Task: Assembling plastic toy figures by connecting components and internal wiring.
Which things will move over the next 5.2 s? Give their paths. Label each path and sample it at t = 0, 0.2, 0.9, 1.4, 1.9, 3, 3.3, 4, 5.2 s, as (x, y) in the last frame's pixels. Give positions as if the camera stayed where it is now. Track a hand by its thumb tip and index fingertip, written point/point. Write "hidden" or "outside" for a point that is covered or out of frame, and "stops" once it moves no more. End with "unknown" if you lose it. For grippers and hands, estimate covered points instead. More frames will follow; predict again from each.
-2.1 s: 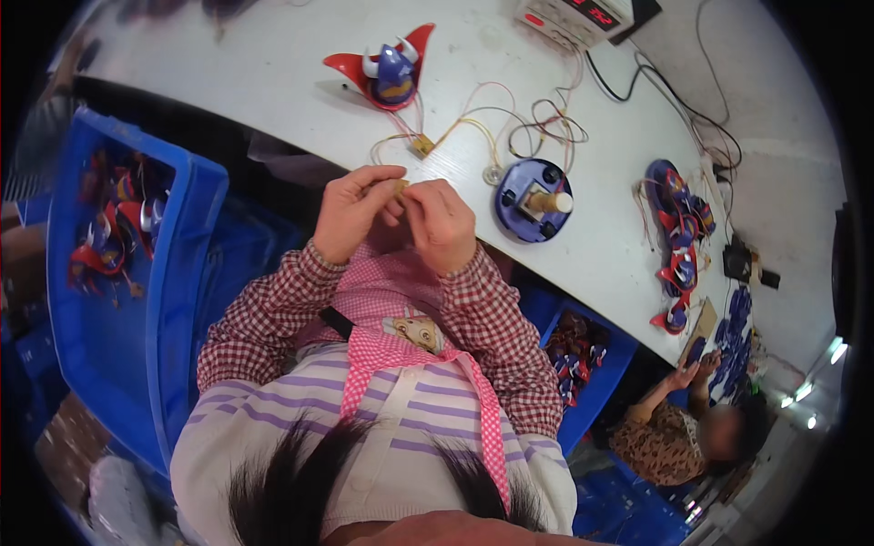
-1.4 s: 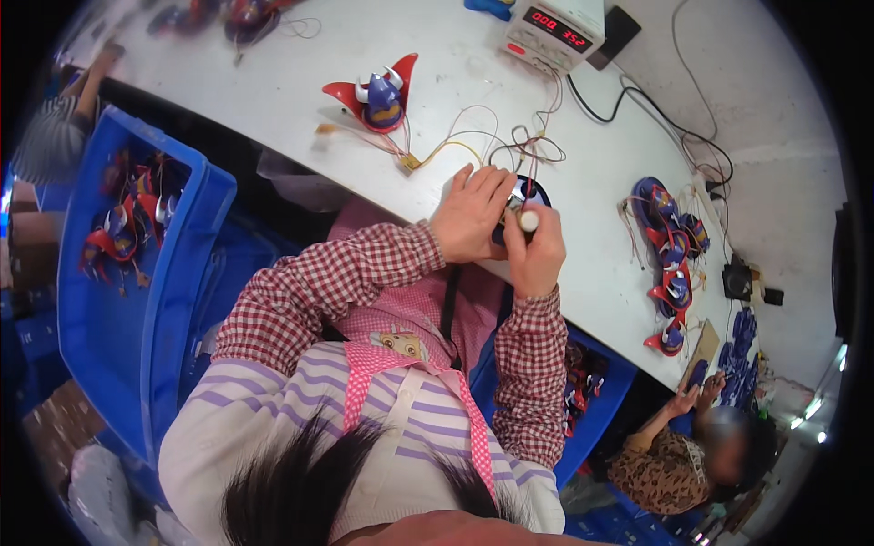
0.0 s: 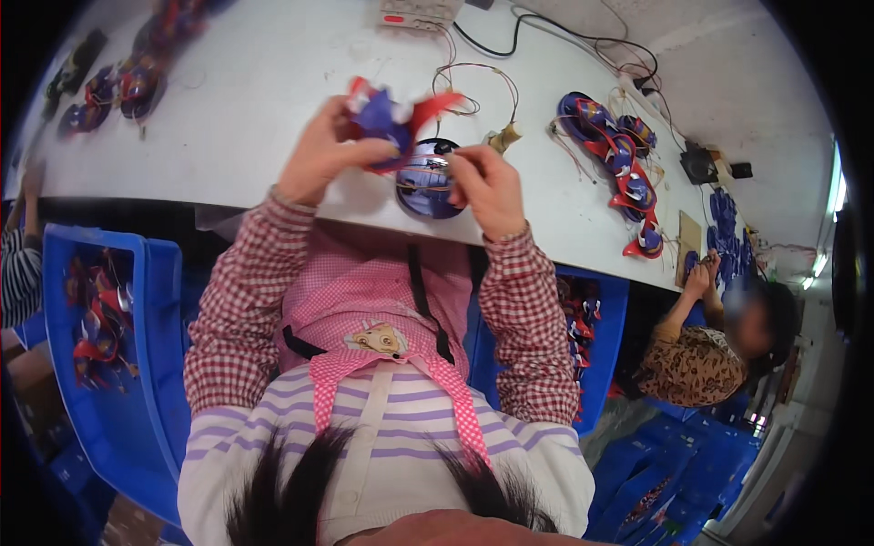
purple horned toy head with red collar: (385, 124) (431, 149) (68, 364) (124, 361) hidden hidden hidden hidden hidden
round purple toy base with wheels: (433, 180) (439, 191) (116, 333) hidden hidden hidden hidden hidden hidden
purple horned toy head with red collar: (586, 116) (586, 116) (586, 116) (586, 116) (586, 116) (565, 80) (610, 41) (479, 4) (292, 115)
round purple toy base with wheels: hidden hidden hidden hidden (586, 119) (564, 119) (605, 87) (584, 193) (418, 206)
small circuit board with thin wires: hidden hidden hidden hidden hidden hidden (588, 81) (496, 171) (295, 211)
left hand: (386, 151)/(375, 107) (424, 178)/(410, 134) (98, 356)/(60, 310) (145, 379)/(131, 357) (119, 275)/(121, 255) (559, 110)/(549, 69) (609, 80)/(599, 38) (472, 90)/(501, 9) (312, 136)/(293, 129)
right hand: (455, 165)/(450, 160) (471, 171)/(473, 160) (286, 199)/(263, 165) (313, 257)/(312, 238) (546, 182)/(547, 175) (576, 106)/(573, 100) (623, 89)/(620, 73) (615, 156)/(599, 129) (427, 177)/(420, 168)

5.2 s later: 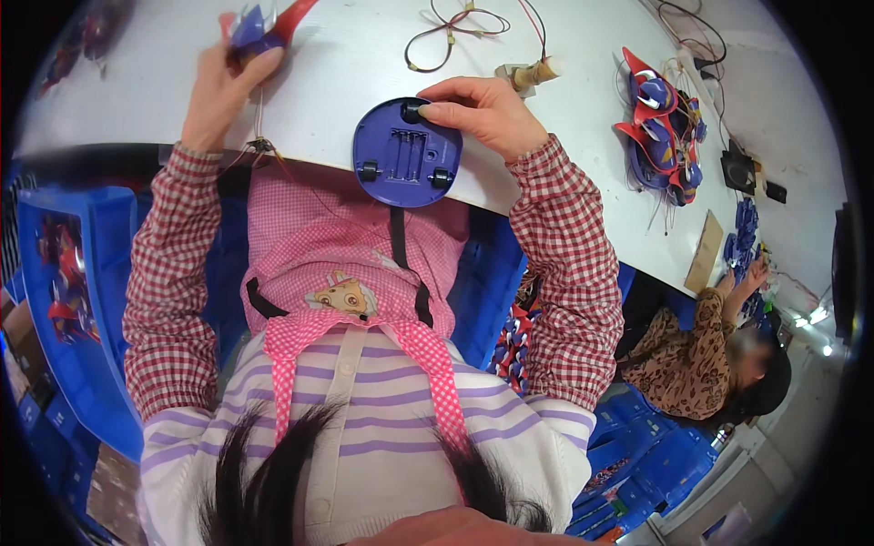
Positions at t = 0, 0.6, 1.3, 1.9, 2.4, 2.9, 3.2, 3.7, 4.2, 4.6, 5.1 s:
wired test probe with tan handle: (524, 76) (524, 76) (524, 76) (458, 99) (430, 107) (421, 119) (428, 108) (412, 110) stops
purple horned toy head with red collar: (259, 31) (270, 11) (274, 19) stops
round purple toy base with wheels: (407, 152) (416, 141) (413, 128) (399, 109) (410, 112) (415, 108) (415, 111) (409, 115) stops
small circuit board with thin wires: (259, 145) (265, 108) (265, 104) (265, 99) (265, 99) (265, 99) (265, 99) (274, 98) (289, 98) (285, 91) (275, 95)
left hand: (281, 55)/(264, 47) (286, 38)/(255, 20) (338, 98)/(317, 64) (360, 85)/(356, 73) (373, 89)/(368, 77) (378, 91)/(373, 80) (376, 89)/(371, 79) (276, 89)/(274, 80) (290, 84)/(286, 79) (230, 183)/(219, 163) (282, 222)/(289, 207)
right hand: (426, 114)/(420, 101) (440, 120)/(438, 106) (502, 110)/(519, 89) (455, 93)/(465, 75) (415, 110)/(430, 95) (409, 121)/(417, 103) (413, 110)/(422, 92) (350, 264)/(348, 234) (295, 175)/(308, 165) (299, 192)/(296, 191) (306, 201)/(300, 202)

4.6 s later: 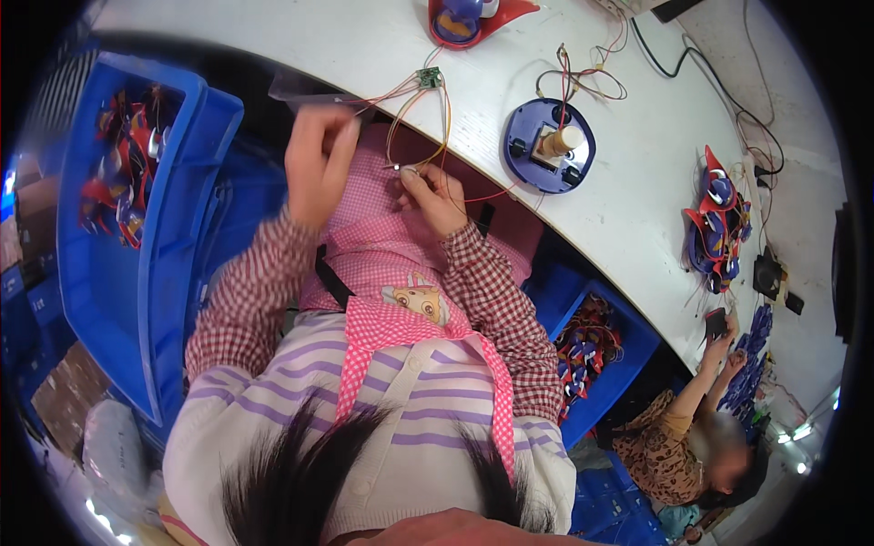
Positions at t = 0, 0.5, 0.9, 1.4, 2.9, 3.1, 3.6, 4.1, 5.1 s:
small circuit board with thin wires: (429, 78) (424, 77) (423, 77) (423, 76) (425, 78) (427, 76) (428, 76) (416, 72) (412, 65)
left hand: (357, 138)/(354, 114) (384, 197)/(393, 185) (389, 168)/(390, 155) (396, 193)/(402, 187) (425, 75)/(422, 65) (425, 73)/(420, 67) (427, 75)/(420, 70) (399, 201)/(393, 208) (404, 186)/(404, 184)
right hand: (406, 175)/(401, 174) (419, 185)/(410, 184) (420, 186)/(409, 188) (423, 200)/(420, 194) (421, 197)/(419, 185) (421, 196)/(419, 184) (418, 195)/(418, 184) (419, 193)/(414, 183) (417, 201)/(422, 183)

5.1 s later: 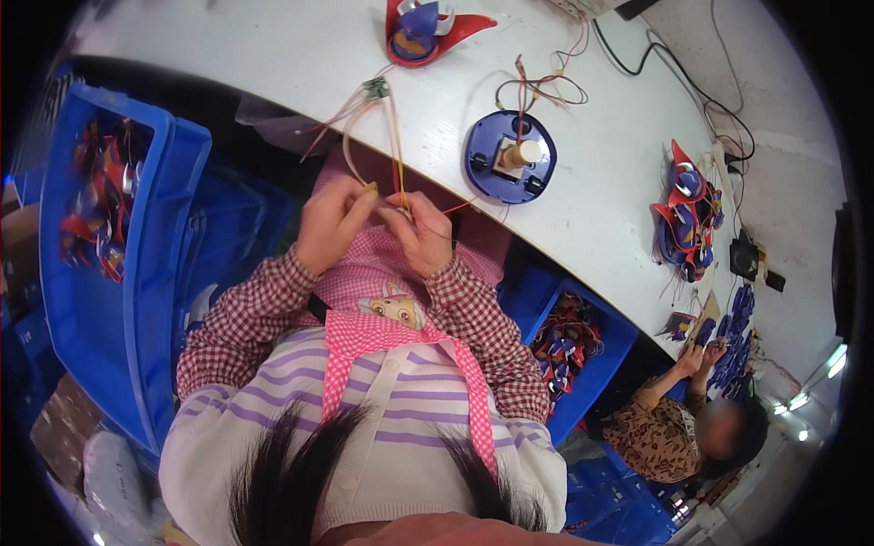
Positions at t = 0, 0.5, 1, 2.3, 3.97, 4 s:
wired test probe with tan handle: (518, 156) (518, 156) (559, 171) (587, 167) stops
purple horned toy head with red collar: (419, 30) (419, 30) (419, 30) (491, 109) (124, 253) (124, 253)
small circuit board with thin wires: (376, 89) (384, 105) (384, 105) (451, 190) hidden hidden
left hand: (372, 207)/(373, 205) (497, 204)/(509, 111) (502, 192)/(504, 106) (476, 143)/(482, 97) (74, 271)/(81, 256) (71, 284)/(83, 268)
right hand: (386, 220)/(389, 203) (515, 191)/(543, 155) (550, 152)/(559, 151) (535, 141)/(549, 131) (343, 234)/(342, 217) (336, 235)/(335, 217)

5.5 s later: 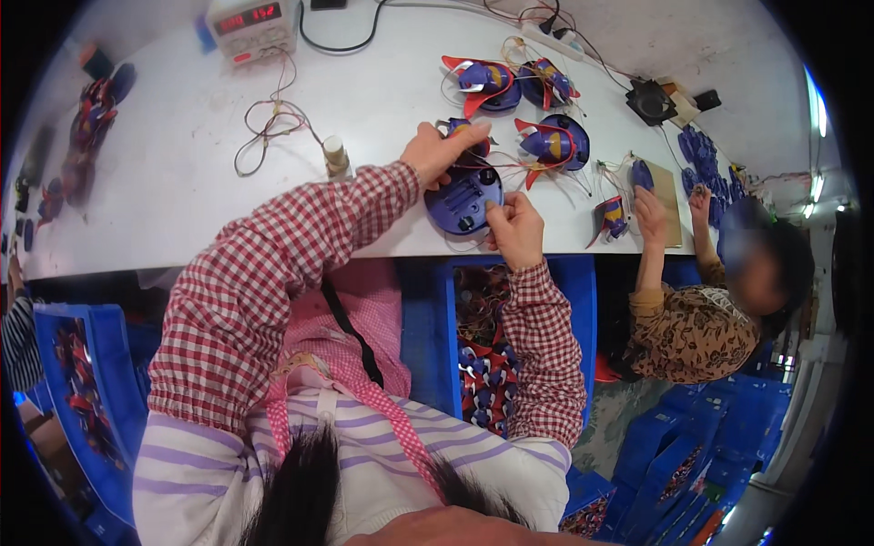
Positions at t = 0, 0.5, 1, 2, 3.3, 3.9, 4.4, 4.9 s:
wired test probe with tan handle: (336, 158) (336, 158) (336, 158) (336, 158) (266, 210) (240, 213) stops
purple horned toy head with red collar: (464, 138) (438, 155) (163, 224) (166, 180) stops
round purple toy base with wheels: (463, 195) (482, 275) (319, 279) (235, 210) (272, 202) (250, 213) stops
small circuit board with thin wires: hidden (482, 206) (264, 301) (204, 218) (204, 218) (204, 218) (233, 204) (225, 208)
left hand: (483, 138)/(436, 148) (447, 192)/(414, 140) (188, 255)/(112, 211) (205, 277)/(186, 252) (256, 201)/(253, 189) (207, 311)/(202, 297) (255, 295)/(259, 280) (228, 313)/(235, 298)
right hand: (493, 204)/(493, 205) (505, 237)/(497, 230) (405, 245)/(397, 238) (358, 185)/(385, 153) (267, 216)/(266, 201) (261, 341)/(245, 318) (255, 293)/(257, 268) (240, 292)/(232, 275)

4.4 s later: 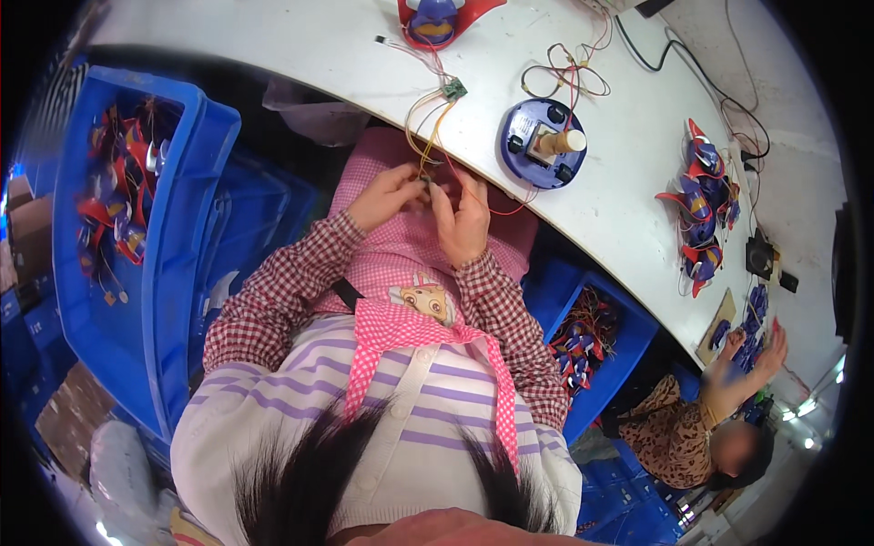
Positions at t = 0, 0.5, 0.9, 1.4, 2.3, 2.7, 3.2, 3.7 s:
left hand: (418, 191)/(425, 177) (392, 196)/(406, 185) (401, 176)/(413, 164) (409, 177)/(409, 183) (403, 189)/(410, 187) (379, 195)/(391, 185) (384, 198)/(392, 182) (399, 184)/(405, 179)
right hand: (436, 194)/(452, 172) (430, 187)/(439, 165) (424, 181)/(430, 166) (441, 193)/(444, 184) (470, 92)/(480, 78) (462, 94)/(474, 92) (462, 92)/(472, 98) (459, 93)/(470, 87)

